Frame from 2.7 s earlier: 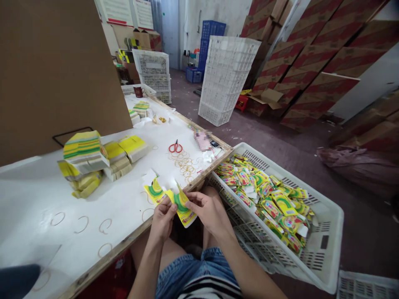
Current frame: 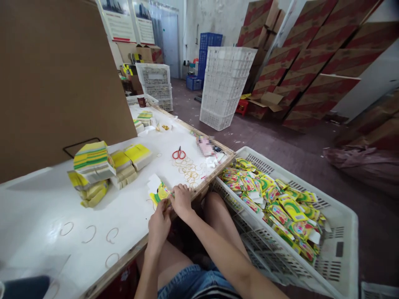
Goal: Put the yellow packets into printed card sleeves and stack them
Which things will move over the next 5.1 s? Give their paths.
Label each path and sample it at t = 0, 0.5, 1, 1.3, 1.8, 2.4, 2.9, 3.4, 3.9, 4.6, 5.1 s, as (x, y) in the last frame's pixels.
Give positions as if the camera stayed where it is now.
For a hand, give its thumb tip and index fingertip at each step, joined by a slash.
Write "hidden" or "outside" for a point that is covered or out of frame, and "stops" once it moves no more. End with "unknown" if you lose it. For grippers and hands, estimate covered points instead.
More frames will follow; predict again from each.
yellow printed card sleeve: (158, 194) (174, 206) (185, 214) (191, 207) (201, 228) (200, 220) (204, 224) hidden hidden hidden hidden
yellow printed card sleeve: hidden hidden (165, 196) (165, 196) (165, 196) (165, 196) (165, 196) (164, 194) (172, 196) (192, 207) (203, 229)
left hand: (170, 208)/(169, 200) (162, 206)/(164, 198) (179, 209)/(181, 200) (185, 205)/(177, 195) (196, 225)/(192, 208) (198, 218)/(195, 202) (202, 222)/(198, 204) (174, 208)/(169, 198) (165, 204)/(164, 196) (188, 206)/(181, 197) (199, 227)/(194, 208)
right hand: (171, 194)/(170, 193) (181, 198)/(181, 197) (188, 209)/(189, 206) (194, 204)/(195, 207) (201, 207)/(198, 211) (203, 212)/(200, 201) (204, 206)/(198, 202) (198, 188)/(195, 185) (181, 193)/(181, 191) (194, 206)/(197, 208) (204, 211)/(201, 206)

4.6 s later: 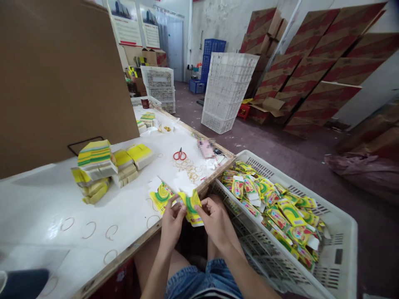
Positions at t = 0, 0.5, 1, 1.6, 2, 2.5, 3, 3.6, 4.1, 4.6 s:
yellow printed card sleeve: (191, 206) (201, 226) (204, 220) (203, 223) (203, 221) (209, 223) hidden hidden hidden hidden
yellow printed card sleeve: (161, 196) (161, 196) (161, 196) (161, 196) (161, 196) (161, 196) (165, 199) (172, 204) (193, 212) (204, 209)
left hand: (187, 206)/(180, 197) (197, 227)/(192, 208) (201, 222)/(198, 204) (202, 223)/(198, 203) (203, 222)/(200, 201) (207, 221)/(203, 203) unknown
right hand: (193, 206)/(196, 209) (202, 211)/(200, 207) (214, 201)/(208, 197) (203, 217)/(203, 205) (204, 214)/(204, 204) (210, 207)/(208, 205) (185, 192)/(184, 190) (181, 197)/(182, 197) (194, 211)/(194, 206) (206, 213)/(209, 193)

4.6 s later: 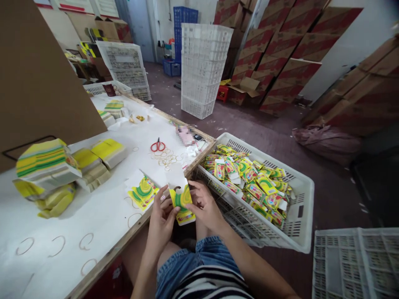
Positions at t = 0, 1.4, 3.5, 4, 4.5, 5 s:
yellow printed card sleeve: (182, 203) (197, 217) hidden hidden hidden hidden
left hand: (180, 206)/(167, 188) (198, 216)/(191, 198) (206, 210)/(205, 200) (178, 194)/(178, 188) (152, 196)/(148, 190) (150, 199)/(146, 189)
right hand: (186, 205)/(188, 185) (195, 202)/(192, 198) (301, 218)/(308, 220) (307, 219)/(315, 219) (225, 177)/(229, 173) (180, 179)/(178, 177)

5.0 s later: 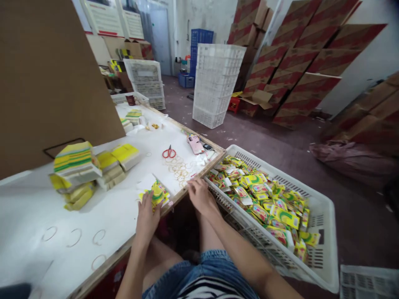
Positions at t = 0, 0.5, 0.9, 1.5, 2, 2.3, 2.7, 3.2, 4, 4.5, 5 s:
yellow printed card sleeve: (155, 194) (160, 194) (176, 214) (192, 209) (202, 226) (203, 223) (202, 222) (219, 206) hidden hidden hidden
yellow printed card sleeve: hidden hidden (153, 197) (153, 197) (153, 197) (153, 197) (153, 197) (153, 197) (156, 193) (179, 210) (188, 215)
left hand: (159, 202)/(156, 192) (153, 200)/(151, 192) (169, 214)/(181, 204) (188, 205)/(183, 196) (201, 224)/(197, 208) (201, 220)/(198, 201) (201, 219)/(200, 203) (198, 212)/(195, 197) (151, 202)/(147, 195) (175, 209)/(178, 204) (185, 216)/(179, 197)
right hand: (189, 185)/(186, 183) (169, 189)/(169, 188) (181, 207)/(183, 206) (193, 208)/(197, 211) (206, 209)/(205, 212) (213, 199)/(210, 192) (206, 214)/(203, 205) (226, 198)/(221, 194) (166, 190)/(166, 191) (179, 207)/(179, 205) (191, 210)/(190, 193)

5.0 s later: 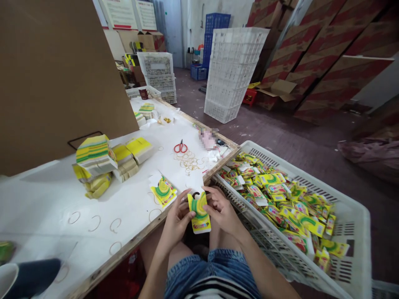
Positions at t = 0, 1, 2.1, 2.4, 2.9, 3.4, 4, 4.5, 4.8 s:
yellow printed card sleeve: (199, 212) (207, 218) hidden hidden hidden hidden hidden hidden hidden
yellow printed card sleeve: (163, 191) (163, 191) (160, 187) (176, 203) (189, 209) (199, 220) (203, 216) stops
left hand: (197, 213)/(191, 192) (205, 216)/(203, 199) (165, 201)/(163, 193) (169, 202)/(177, 192) (184, 201)/(185, 197) (197, 219)/(193, 198) (202, 215)/(199, 198) (203, 215)/(199, 195) (202, 215)/(201, 195)
right hand: (203, 207)/(202, 189) (208, 209)/(206, 199) (173, 186)/(173, 185) (183, 198)/(185, 195) (190, 204)/(190, 205) (203, 207)/(199, 197) (210, 202)/(204, 198) (205, 210)/(204, 198) (207, 207)/(206, 198)

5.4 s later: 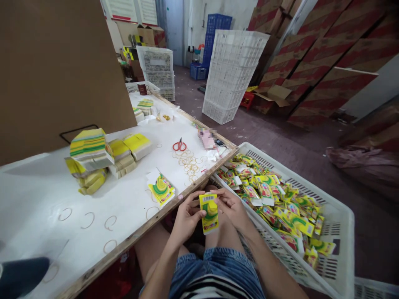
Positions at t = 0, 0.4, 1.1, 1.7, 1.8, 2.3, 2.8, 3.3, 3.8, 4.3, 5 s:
yellow printed card sleeve: (161, 189) (161, 189) (157, 184) (167, 191) (174, 198) (193, 206) (205, 214) (208, 215) (207, 214) hidden hidden
left hand: (210, 212)/(206, 194) (211, 211)/(208, 190) (164, 199)/(161, 190) (158, 195)/(155, 187) (167, 199)/(170, 193) (186, 200)/(186, 203) (200, 212)/(196, 195) (205, 214)/(201, 197) (206, 212)/(201, 195) (174, 196)/(169, 187) (156, 196)/(153, 192)
right hand: (215, 199)/(211, 194) (216, 198)/(211, 191) (165, 189)/(168, 183) (172, 185)/(172, 183) (179, 192)/(180, 191) (192, 203)/(193, 201) (207, 203)/(204, 192) (220, 198)/(209, 199) (208, 204)/(206, 195) (226, 182)/(229, 176) (176, 185)/(177, 183)

